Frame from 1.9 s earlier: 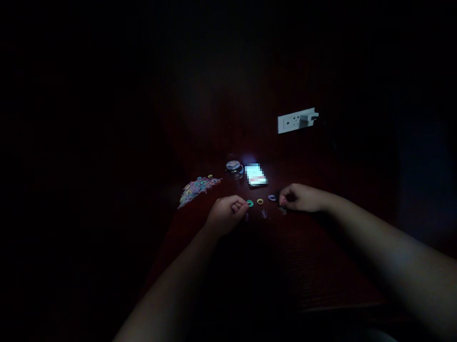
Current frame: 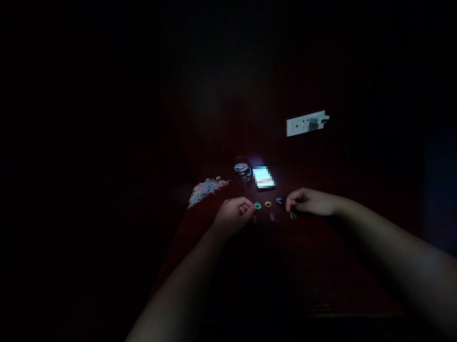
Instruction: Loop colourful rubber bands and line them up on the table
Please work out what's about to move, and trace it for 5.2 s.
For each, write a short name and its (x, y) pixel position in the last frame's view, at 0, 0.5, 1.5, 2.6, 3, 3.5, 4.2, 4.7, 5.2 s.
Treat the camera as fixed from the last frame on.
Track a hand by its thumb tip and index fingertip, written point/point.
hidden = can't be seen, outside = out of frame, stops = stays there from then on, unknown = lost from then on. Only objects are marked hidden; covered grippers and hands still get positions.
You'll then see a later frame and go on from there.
small blue rubber band: hidden hidden hidden hidden hidden (213, 191) (269, 209) stops
left hand: (254, 207)/(254, 211) (228, 201)/(219, 195) (204, 196)/(204, 193) (209, 203)/(211, 199) (211, 201)/(211, 199) (219, 193)/(217, 193) (266, 212)/(262, 211) (269, 214)/(267, 212) (266, 210)/(265, 209)
right hand: (295, 211)/(289, 214) (294, 210)/(297, 211) (291, 208)/(294, 209) (289, 207)/(293, 209) (289, 207)/(293, 209) (286, 208)/(289, 209) (270, 210)/(277, 215) stops

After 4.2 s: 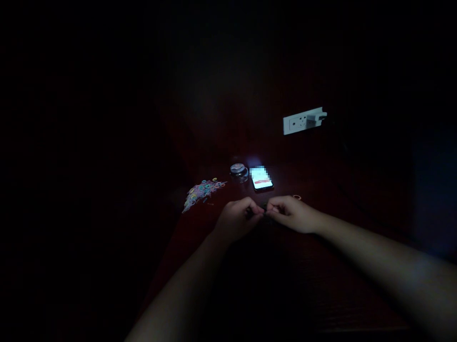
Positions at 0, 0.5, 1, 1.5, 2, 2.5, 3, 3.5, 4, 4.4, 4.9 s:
small blue rubber band: (265, 212) (266, 214) (265, 214) (265, 211) (265, 213) (264, 210) (249, 207) (251, 210) (236, 216) (236, 218) (236, 221)
left hand: (262, 216)/(258, 215) (265, 217)/(263, 215) (261, 213)/(261, 212) (258, 211)/(259, 211) (261, 215)/(261, 213) (257, 213)/(257, 211) (245, 208)/(246, 206) (247, 212)/(248, 209) (231, 216)/(236, 214) (232, 218)/(237, 216) (233, 220)/(238, 218)
right hand: (265, 214)/(274, 218) (267, 215)/(274, 220) (268, 215)/(274, 219) (271, 212)/(276, 213) (267, 214)/(271, 217) (268, 211)/(272, 214) (271, 205)/(277, 207) (269, 207)/(272, 209) (271, 203)/(275, 206) stops

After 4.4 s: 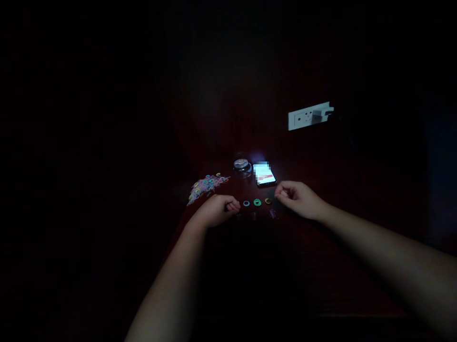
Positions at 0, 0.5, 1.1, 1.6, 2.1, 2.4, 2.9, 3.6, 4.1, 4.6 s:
small yellow-green rubber band: hidden hidden hidden (214, 198) (220, 195) (262, 207) (267, 211) stops
left hand: (235, 212)/(240, 210) (236, 213)/(241, 211) (211, 203)/(211, 199) (213, 199)/(212, 199) (218, 190)/(220, 193) (256, 206)/(254, 209) (261, 210)/(261, 211) (263, 212)/(263, 211) (263, 214)/(264, 212) (262, 215)/(263, 214)
right hand: (274, 196)/(279, 199) (274, 198)/(279, 201) (276, 198)/(280, 200) (277, 195)/(281, 198) (277, 189)/(282, 193) (269, 209)/(269, 201) (271, 212)/(275, 212) stops

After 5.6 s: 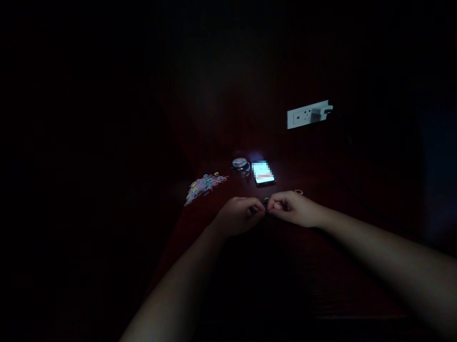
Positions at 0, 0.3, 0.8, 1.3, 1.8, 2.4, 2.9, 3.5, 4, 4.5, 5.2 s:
small yellow-green rubber band: (267, 212) (265, 212) (271, 206) (290, 206) (290, 209) stops
left hand: (262, 215)/(264, 213) (262, 215)/(263, 215) (259, 213)/(259, 214) (253, 209)/(252, 210) (253, 208)/(252, 210) (253, 208)/(252, 210) (253, 208)/(252, 210) (252, 208)/(251, 210) (252, 208)/(251, 210) (221, 199)/(211, 193) (222, 197)/(212, 193)
right hand: (269, 213)/(272, 214) (269, 213)/(271, 215) (274, 210)/(274, 210) (290, 207)/(288, 207) (292, 209)/(288, 209) (294, 210)/(288, 210) (291, 208)/(288, 210) (292, 209)/(287, 209) (293, 211)/(287, 211) (292, 206)/(286, 207) (289, 199)/(291, 202)

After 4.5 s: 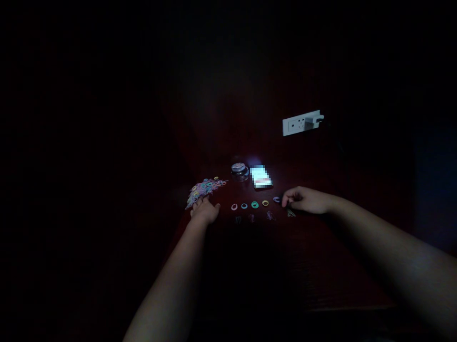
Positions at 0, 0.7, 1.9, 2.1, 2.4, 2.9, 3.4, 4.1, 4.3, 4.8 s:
small blue rubber band: hidden hidden (258, 205) (267, 210) stops
left hand: (221, 203)/(211, 197) (222, 201)/(212, 197) (253, 205)/(251, 203) (263, 212)/(262, 208) stops
right hand: (290, 209)/(285, 210) (287, 202)/(289, 205) (273, 205)/(275, 202) (268, 211)/(271, 209) (268, 211)/(270, 209) stops

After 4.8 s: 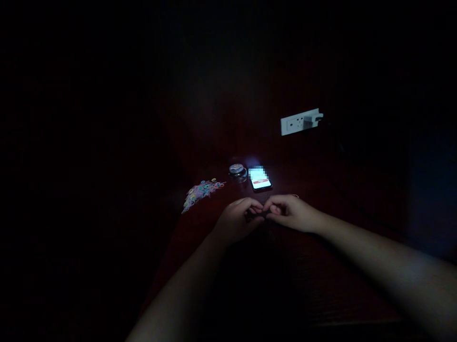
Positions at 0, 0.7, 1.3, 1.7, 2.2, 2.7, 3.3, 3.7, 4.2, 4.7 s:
small blue rubber band: (265, 214) (276, 235) (238, 212) (236, 221) (236, 220) (237, 222) (238, 223) stops
left hand: (262, 219)/(263, 210) (273, 238)/(276, 237) (235, 213)/(237, 214) (234, 221)/(236, 222) (236, 220)/(237, 221) (237, 221)/(236, 221) (235, 230)/(240, 222) (229, 232)/(242, 220) (232, 222)/(240, 224) (217, 214)/(218, 208)
right hand: (268, 218)/(266, 215) (269, 207)/(270, 210) (273, 201)/(277, 205) stops

